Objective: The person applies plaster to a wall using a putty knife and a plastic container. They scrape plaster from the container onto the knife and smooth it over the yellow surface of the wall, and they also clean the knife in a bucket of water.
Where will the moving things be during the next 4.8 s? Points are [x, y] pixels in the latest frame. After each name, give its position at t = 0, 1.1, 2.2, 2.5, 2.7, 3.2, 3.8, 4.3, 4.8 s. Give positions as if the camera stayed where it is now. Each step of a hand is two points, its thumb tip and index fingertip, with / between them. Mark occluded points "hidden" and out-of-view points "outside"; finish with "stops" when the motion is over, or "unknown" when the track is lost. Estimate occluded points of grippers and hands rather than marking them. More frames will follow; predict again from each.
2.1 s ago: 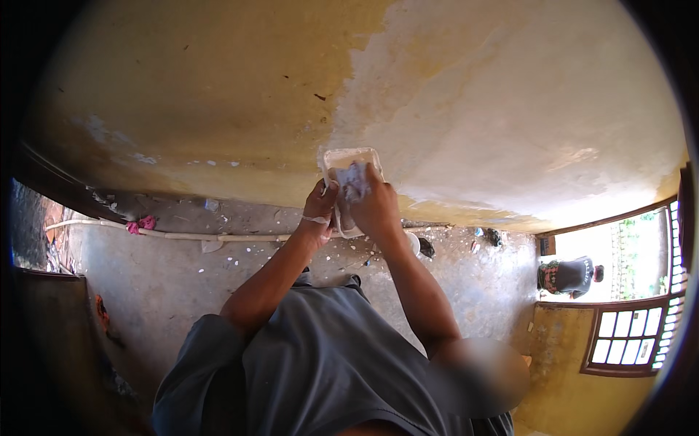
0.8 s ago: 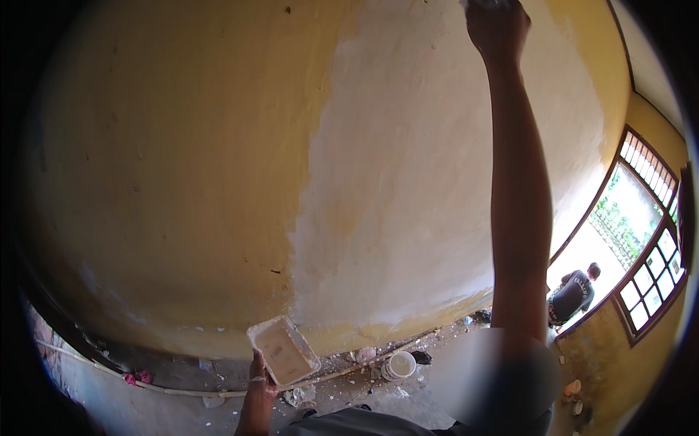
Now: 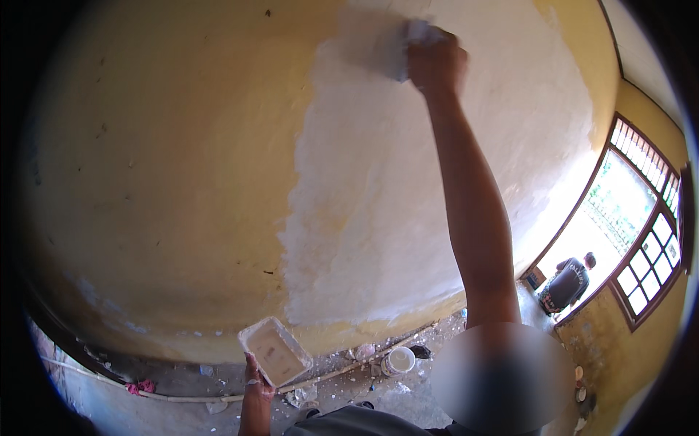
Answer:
white rectangular plastic container: [275, 353] [278, 351] [299, 346] [299, 340] [295, 342] [307, 344] [294, 347] [283, 349] [283, 348]
wide putty knife: [415, 44] hidden [310, 334] [297, 342] [308, 334] [309, 337] [468, 104] [378, 36] [407, 7]
left hand: [245, 355]/[263, 344] [247, 355]/[262, 343] [283, 350]/[292, 331] [281, 347]/[288, 331] [278, 347]/[286, 330] [294, 342]/[292, 334] [269, 346]/[284, 337] [262, 357]/[273, 339] [261, 358]/[272, 340]
right hand: [415, 42]/[427, 34] outside [318, 347]/[318, 326] [303, 350]/[305, 330] [315, 340]/[324, 318] [314, 336]/[312, 323] [489, 120]/[488, 114] [417, 56]/[403, 36] outside

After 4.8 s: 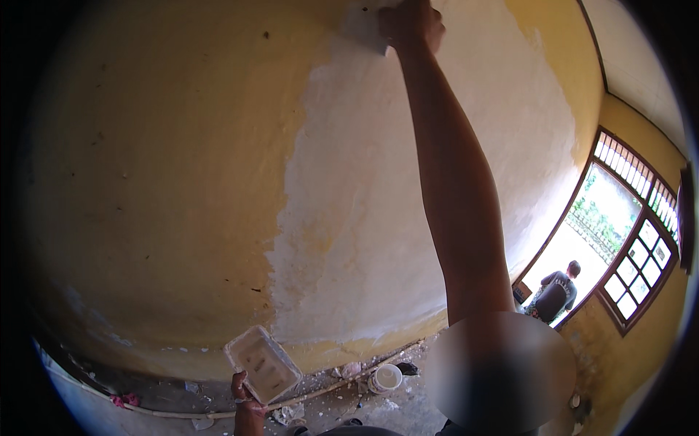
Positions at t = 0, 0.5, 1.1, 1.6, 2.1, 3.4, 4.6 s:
white rectangular plastic container: [263, 365] [258, 367] [258, 371] [266, 373] [263, 374] [278, 361] [262, 363]
wide putty knife: [387, 35] [375, 87] [352, 101] [315, 257] [377, 183] [290, 351] [307, 353]
left hand: [242, 374]/[252, 357] [236, 377]/[245, 360] [237, 377]/[246, 361] [245, 377]/[256, 362] [241, 377]/[252, 363] [268, 368]/[265, 350] [246, 366]/[253, 356]
right hand: [387, 17]/[399, 15] [390, 101]/[371, 87] [384, 123]/[372, 103] [325, 280]/[312, 263] [381, 202]/[393, 187] [293, 357]/[297, 339] [318, 351]/[317, 347]

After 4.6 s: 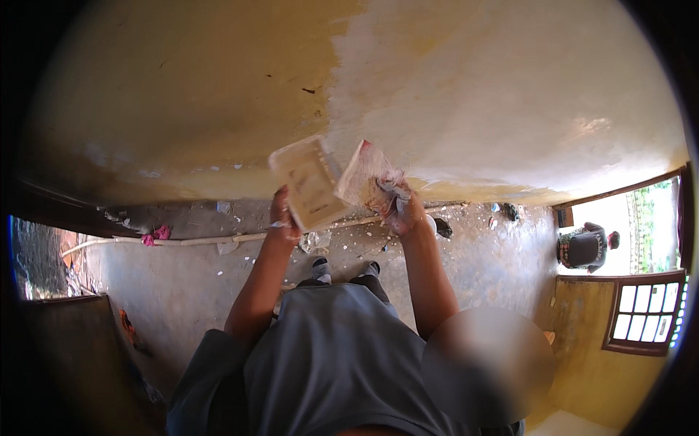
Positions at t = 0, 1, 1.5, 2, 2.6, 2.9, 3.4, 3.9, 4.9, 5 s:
white rectangular plastic container: [310, 183] [242, 241] [239, 242] [242, 241] [242, 240] [241, 243] [241, 244] [243, 244] [243, 236] [242, 236]
wide putty knife: [369, 180] [364, 133] [358, 173] [347, 152] [342, 169] [349, 139] [340, 158] [356, 113] [348, 104] [344, 95]
left hand: [289, 185]/[300, 173] [217, 249]/[230, 232] [213, 250]/[225, 234] [218, 251]/[227, 234] [218, 251]/[229, 234] [217, 254]/[228, 237] [217, 254]/[228, 236] [218, 254]/[230, 238] [219, 245]/[232, 228] [219, 246]/[232, 229]
right hand: [384, 180]/[383, 175] [370, 128]/[371, 124] [359, 174]/[358, 170] [349, 151]/[349, 142] [344, 167]/[345, 161] [351, 133]/[354, 126] [343, 149]/[339, 145] [363, 126]/[361, 120] [355, 100]/[362, 92] [352, 104]/[359, 96]

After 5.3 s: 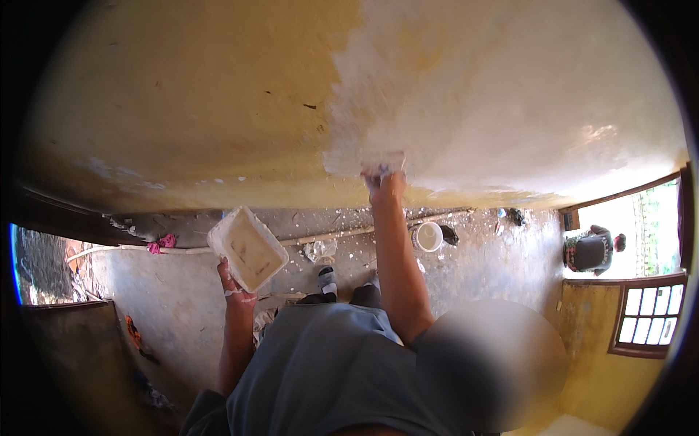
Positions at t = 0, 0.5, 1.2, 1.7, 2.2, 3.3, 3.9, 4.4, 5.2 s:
wide putty knife: [382, 163] [357, 147] [371, 90] [354, 164] hidden [405, 129] [416, 167] [381, 174] [403, 162]
right hand: [385, 158]/[390, 158] [348, 166]/[360, 148] [358, 133]/[364, 112] [338, 181]/[343, 168] [410, 54]/[418, 29] [385, 150]/[391, 131] [414, 180]/[415, 175] [371, 176]/[378, 167] [392, 166]/[403, 157]

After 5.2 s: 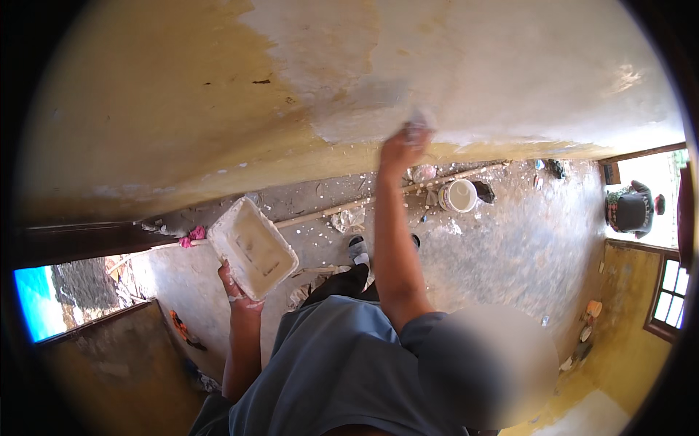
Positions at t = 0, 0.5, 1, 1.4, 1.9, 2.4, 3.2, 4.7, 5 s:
white rectangular plastic container: [252, 247] [254, 246] [254, 250] [248, 250] [253, 251] [251, 250] [251, 253] [317, 177] [322, 175]
wide putty knife: [418, 123] [443, 105] [449, 128] [325, 133] [475, 102] [482, 116] [433, 104] [424, 159] [316, 166]
left hand: [223, 263]/[238, 238] [225, 260]/[239, 237] [226, 262]/[240, 242] [221, 263]/[234, 239] [225, 263]/[239, 242] [223, 263]/[236, 242] [222, 266]/[237, 244] [289, 183]/[305, 163] [297, 184]/[302, 160]
right hand: [406, 129]/[418, 117] [424, 115]/[438, 113] [445, 139]/[450, 139] [327, 157]/[330, 141] [475, 110]/[479, 107] [481, 124]/[483, 123] [417, 115]/[424, 111] [435, 170]/[429, 156] [330, 154]/[332, 129]

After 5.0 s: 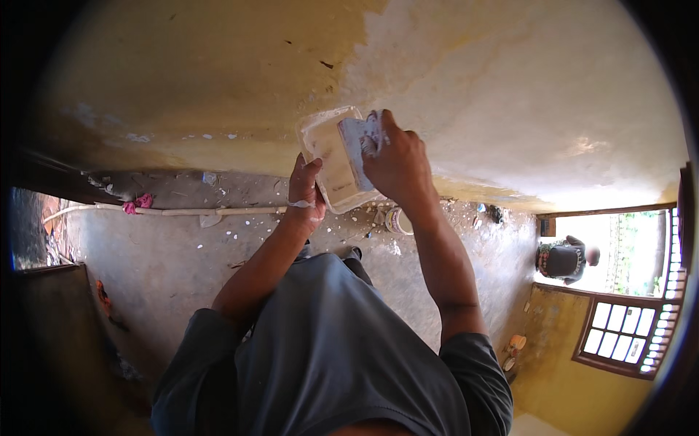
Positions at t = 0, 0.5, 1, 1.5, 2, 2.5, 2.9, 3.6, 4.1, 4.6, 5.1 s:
white rectangular plastic container: [339, 160] [337, 151] [342, 157] [353, 162] [329, 157] [314, 168] [306, 172] [297, 177] [287, 180] [277, 184] [280, 182]
wide putty knife: [359, 147] [363, 133] [356, 143] [358, 158] [387, 149] [513, 36] [481, 104] [419, 93] [510, 16] [578, 31] [426, 98]
left hand: [320, 161]/[320, 143] [326, 161]/[320, 135] [327, 162]/[326, 138] [343, 160]/[336, 141] [304, 152]/[322, 146] [283, 162]/[303, 157] [273, 169]/[293, 161] [264, 177]/[281, 166] [252, 183]/[271, 171] [244, 187]/[262, 172] [247, 185]/[266, 169]
right hand: [375, 141]/[384, 124] [367, 153]/[369, 126] [362, 155]/[374, 122] [367, 157]/[374, 138] [408, 154]/[407, 144] [483, 59]/[504, 47] [478, 107]/[488, 105] [402, 111]/[409, 92] [482, 54]/[495, 38] [556, 17]/[576, 12] [424, 115]/[423, 96]

